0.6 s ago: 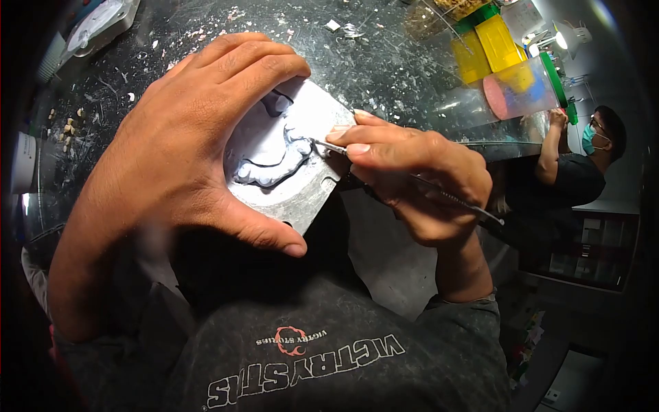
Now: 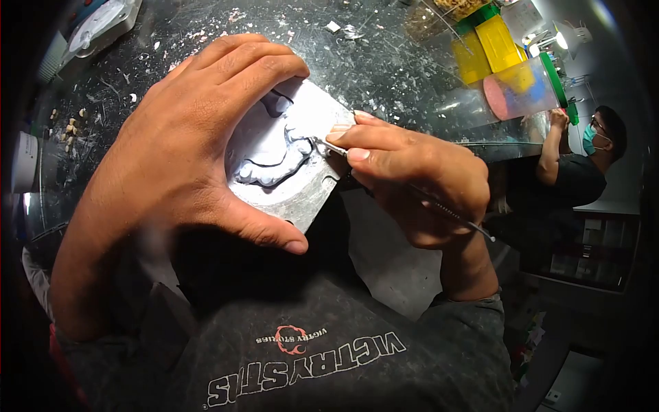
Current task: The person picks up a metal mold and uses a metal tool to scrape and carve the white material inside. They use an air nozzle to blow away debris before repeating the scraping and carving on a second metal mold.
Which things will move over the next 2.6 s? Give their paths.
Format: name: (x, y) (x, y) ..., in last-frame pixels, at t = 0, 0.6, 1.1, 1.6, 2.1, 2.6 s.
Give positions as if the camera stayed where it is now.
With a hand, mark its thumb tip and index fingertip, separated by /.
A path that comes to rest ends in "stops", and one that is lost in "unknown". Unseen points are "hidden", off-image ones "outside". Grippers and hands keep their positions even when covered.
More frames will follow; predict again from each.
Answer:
square metal mold with blue dental cast: (283, 154) (284, 151) (258, 124) (251, 139) (253, 143) (264, 138)
thin metal carving tool: (406, 185) (409, 189) (417, 185) (384, 116) (375, 104) (374, 136)
left hand: (275, 223)/(294, 68) (282, 219)/(294, 70) (265, 246)/(196, 62) (264, 216)/(208, 40) (245, 230)/(243, 33) (254, 243)/(254, 32)
right hand: (354, 170)/(357, 152) (356, 166)/(358, 159) (371, 180)/(382, 155) (322, 114)/(319, 85) (311, 104)/(308, 78) (304, 128)/(316, 116)

